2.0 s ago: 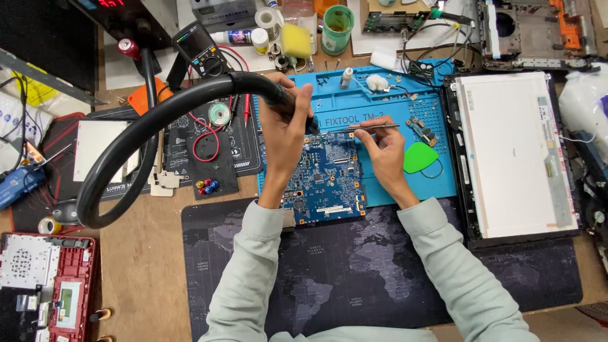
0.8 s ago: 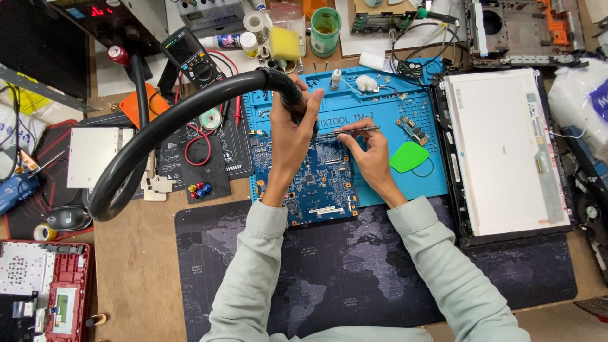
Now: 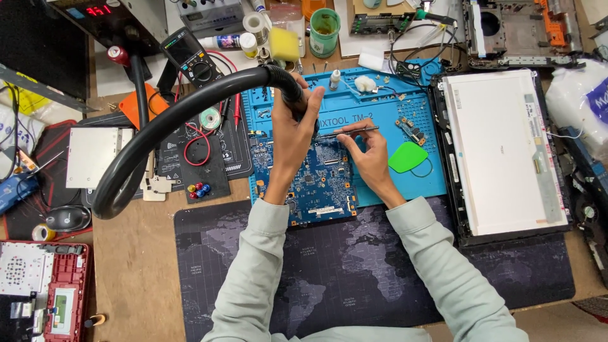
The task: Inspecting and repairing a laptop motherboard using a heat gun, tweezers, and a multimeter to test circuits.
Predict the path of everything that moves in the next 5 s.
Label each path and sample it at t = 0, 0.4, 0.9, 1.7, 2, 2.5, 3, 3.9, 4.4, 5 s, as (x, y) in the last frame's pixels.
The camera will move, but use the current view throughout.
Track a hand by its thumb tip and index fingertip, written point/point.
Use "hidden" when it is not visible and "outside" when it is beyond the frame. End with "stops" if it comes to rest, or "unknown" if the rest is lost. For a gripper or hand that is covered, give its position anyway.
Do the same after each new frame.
black heat gun with hose: (295, 99) (297, 99) (289, 103) (293, 98) (295, 98) (294, 97) (293, 98) (293, 98) (292, 98) (282, 107)
metal tweezers: (350, 132) (349, 131) (350, 132) (349, 131) (349, 131) (348, 131) (348, 131) (349, 131) (349, 131) (368, 124)
left hand: (320, 93)/(312, 87) (320, 94)/(312, 88) (312, 98)/(305, 93) (318, 95)/(309, 90) (318, 95)/(310, 89) (318, 95)/(310, 89) (317, 93)/(309, 89) (317, 95)/(310, 89) (317, 94)/(308, 90) (307, 101)/(296, 96)
right hand: (340, 134)/(342, 130) (339, 134)/(341, 130) (341, 132)/(342, 131) (339, 133)/(342, 130) (339, 133)/(341, 130) (339, 133)/(341, 129) (339, 133)/(341, 130) (338, 133)/(341, 130) (339, 133)/(341, 130) (355, 127)/(357, 123)

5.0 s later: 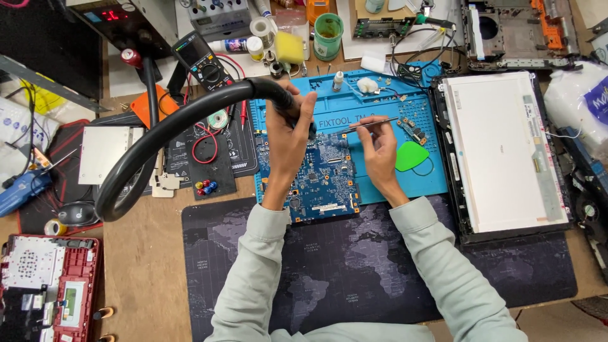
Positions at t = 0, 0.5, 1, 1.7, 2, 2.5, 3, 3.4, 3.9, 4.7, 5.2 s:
black heat gun with hose: (289, 105) (262, 153) (253, 171) (142, 199) (2, 227) (7, 149) (21, 73) (62, 23) (94, 44) (64, 17) (64, 17)
metal tweezers: (371, 123) (375, 163) (375, 163) (375, 163) (375, 163) (375, 163) (375, 163) (375, 163) (375, 163) (375, 163) (372, 154)
left hand: (313, 99)/(302, 94) (242, 150)/(250, 140) (250, 183)/(242, 148) (128, 253)/(106, 237) (14, 290)/outside (21, 216)/(5, 210) (65, 122)/(77, 118) (72, 52)/(76, 55) (107, 77)/(101, 79) (274, 154)/(271, 143) (313, 152)/(315, 138)
right hand: (358, 126)/(360, 122) (367, 169)/(374, 151) (253, 178)/(228, 181) (141, 227)/(135, 215) (144, 289)/(104, 262) (208, 245)/(202, 238) (214, 231)/(217, 217) (199, 222)/(174, 197) (204, 228)/(184, 207) (368, 167)/(373, 156) (374, 165)/(373, 153)

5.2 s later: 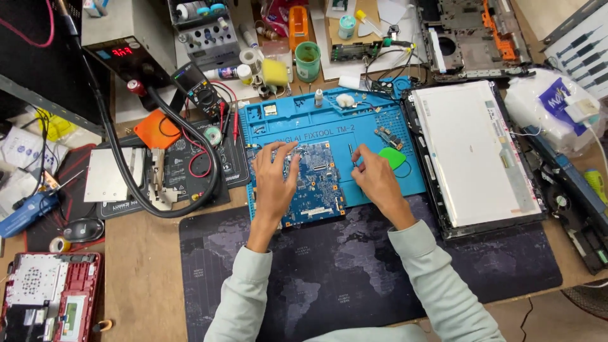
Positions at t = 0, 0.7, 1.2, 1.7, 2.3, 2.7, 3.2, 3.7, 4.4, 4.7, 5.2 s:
metal tweezers: (353, 160) (333, 145) (315, 133) (263, 55) (227, 28) (223, 26) hidden hidden hidden hidden hidden
white cotton wad: (345, 100) (345, 100) (345, 100) (345, 100) (345, 100) (345, 100) (345, 100) (343, 99) (315, 139) (300, 146) (304, 150)
left hand: (296, 157)/(298, 145) (233, 148)/(241, 142) (229, 132)/(236, 127) (223, 119)/(228, 116) (227, 120)/(229, 117) (228, 121)/(229, 116) (227, 119)/(232, 119) (228, 122)/(235, 123) (239, 144)/(240, 139) stops
right hand: (356, 170)/(354, 159) (346, 155)/(344, 148) (310, 134)/(314, 126) (256, 57)/(260, 52) (225, 31)/(224, 26) (220, 32)/(224, 31) (242, 73)/(240, 74) (349, 100)/(349, 92) (319, 141)/(316, 136) (300, 149)/(300, 149) (303, 153)/(305, 154)

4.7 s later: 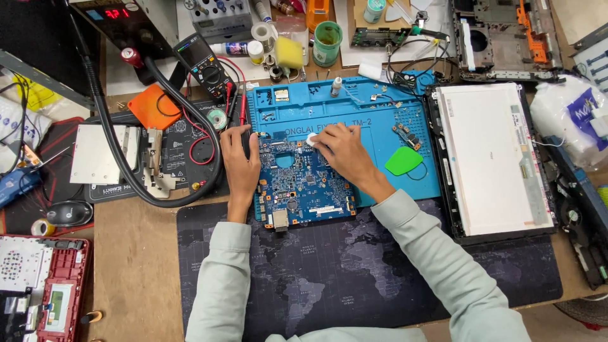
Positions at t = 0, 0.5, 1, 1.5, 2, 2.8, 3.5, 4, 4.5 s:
white cotton wad: (313, 139) (317, 143) (308, 140) (312, 135) (315, 145) (319, 140) (325, 142) (298, 149) (304, 150)
right hand: (315, 143)/(314, 143) (318, 147)/(319, 148) (309, 140)/(310, 142) (314, 133)/(316, 135) (317, 150)/(317, 151) (324, 141)/(325, 141) (329, 143)/(330, 143) (302, 147)/(306, 150) (309, 149)/(312, 152)

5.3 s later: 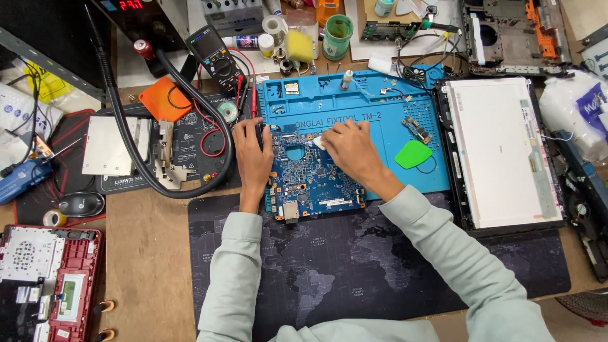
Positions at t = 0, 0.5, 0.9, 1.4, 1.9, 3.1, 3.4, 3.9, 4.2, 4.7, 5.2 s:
white cotton wad: (319, 142) (349, 123) (337, 114) (341, 114) (343, 119) (362, 111) stops
left hand: (263, 126)/(263, 120) (264, 127)/(263, 121) (265, 127)/(264, 122) (265, 127)/(264, 123) (265, 128)/(265, 122) (265, 129)/(264, 123) (271, 131)/(269, 124) (339, 164)/(338, 160) (340, 182)/(339, 182) (358, 173)/(358, 176) (399, 173)/(385, 188)
right hand: (325, 140)/(327, 143) (354, 121)/(353, 121) (344, 112)/(344, 113) (350, 114)/(347, 113) (351, 115)/(348, 113) (372, 116)/(369, 111) (358, 130)/(357, 128) (341, 157)/(342, 156) (340, 170)/(345, 163) (362, 169)/(366, 158) (401, 156)/(405, 153)

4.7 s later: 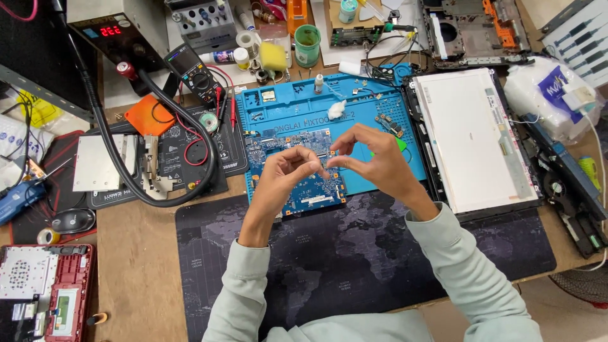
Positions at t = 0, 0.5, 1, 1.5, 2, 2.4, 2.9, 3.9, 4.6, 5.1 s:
metal tweezers: hidden hidden hidden hidden hidden hidden hidden outside outside (310, 74)
left hand: (322, 162)/(323, 166) (366, 162)/(355, 177) (372, 158)/(365, 179) (348, 162)/(343, 160) (338, 153)/(334, 154) (326, 149)/(323, 155) (255, 112)/(260, 116) (224, 108)/(232, 109) (228, 109)/(234, 110) (235, 117)/(243, 119)
right hand: (328, 160)/(330, 149) (364, 144)/(368, 142) (377, 141)/(373, 140) (346, 154)/(345, 154) (336, 147)/(336, 144) (323, 148)/(324, 148) (278, 106)/(280, 124) (211, 15)/outside (229, 3)/outside (305, 79)/(302, 83)

